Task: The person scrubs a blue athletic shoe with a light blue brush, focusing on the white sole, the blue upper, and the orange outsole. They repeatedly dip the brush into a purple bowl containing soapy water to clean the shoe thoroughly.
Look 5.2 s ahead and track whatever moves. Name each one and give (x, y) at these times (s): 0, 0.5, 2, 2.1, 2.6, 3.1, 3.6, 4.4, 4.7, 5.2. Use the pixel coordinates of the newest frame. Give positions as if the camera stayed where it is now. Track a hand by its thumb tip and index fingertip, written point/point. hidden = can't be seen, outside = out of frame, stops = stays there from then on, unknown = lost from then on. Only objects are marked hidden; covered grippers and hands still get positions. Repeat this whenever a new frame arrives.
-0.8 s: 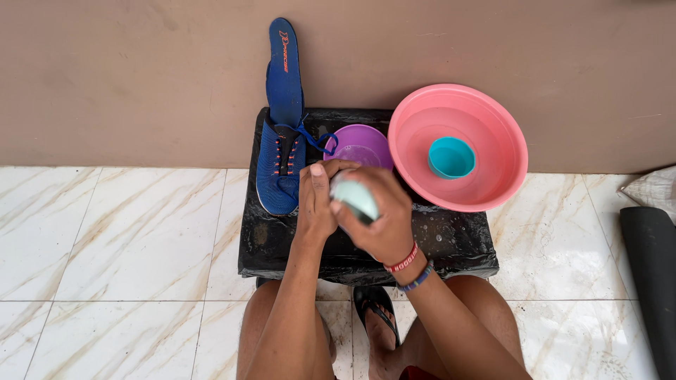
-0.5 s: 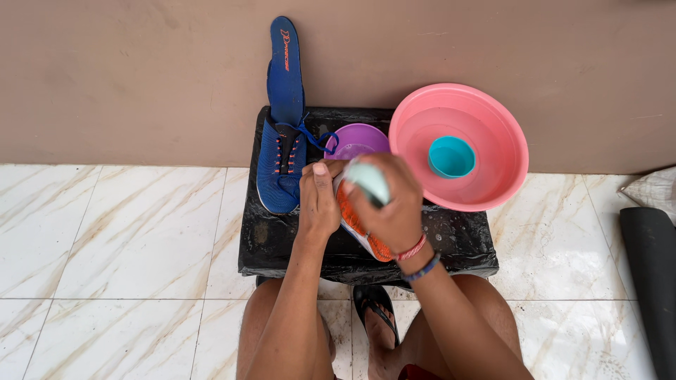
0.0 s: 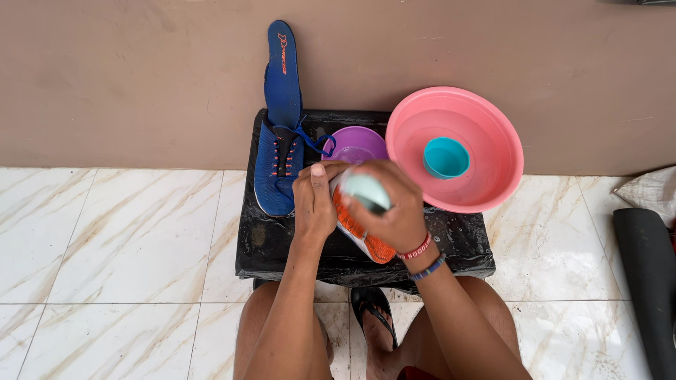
light blue scrub brush: (364, 192) (370, 180) (361, 199) (354, 209) (371, 169) (351, 216) (376, 177) (361, 223) (361, 216) (348, 235)
athletic shoe with orange outsole: (360, 222) (361, 217) (347, 206) (344, 200) (356, 215) (343, 193) (355, 215) (348, 199) stops
left hand: (312, 165)/(354, 169) (312, 163)/(355, 166) (293, 162)/(342, 167) (294, 164)/(343, 169) (300, 164)/(348, 172) (294, 167)/(346, 171) (302, 161)/(346, 170) (292, 160)/(339, 169) stops
right hand: (346, 197)/(353, 171) (354, 181)/(360, 157) (349, 199)/(363, 177) (334, 215)/(350, 189) (354, 170)/(368, 145) (329, 223)/(339, 194) (357, 174)/(373, 151) (345, 225)/(360, 204) (348, 218)/(361, 198) (329, 243)/(339, 221)

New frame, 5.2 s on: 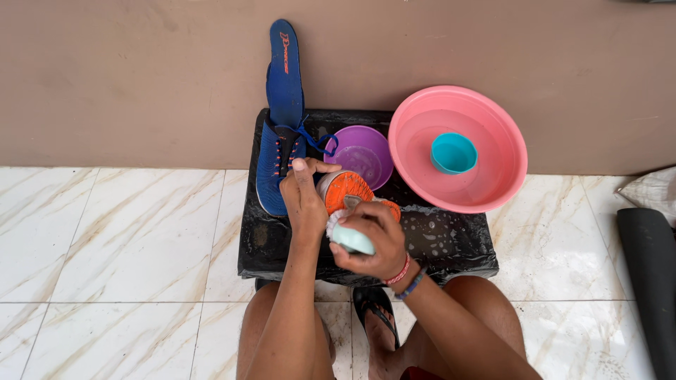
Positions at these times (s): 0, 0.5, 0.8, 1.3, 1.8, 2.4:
light blue scrub brush: (350, 236) (371, 201) (355, 226) (373, 195) (364, 197) (380, 176)
right hand: (330, 244)/(341, 222) (356, 201)/(368, 184) (338, 232)/(352, 212) (357, 195)/(375, 176) (345, 200)/(361, 176) (363, 175)/(380, 152)

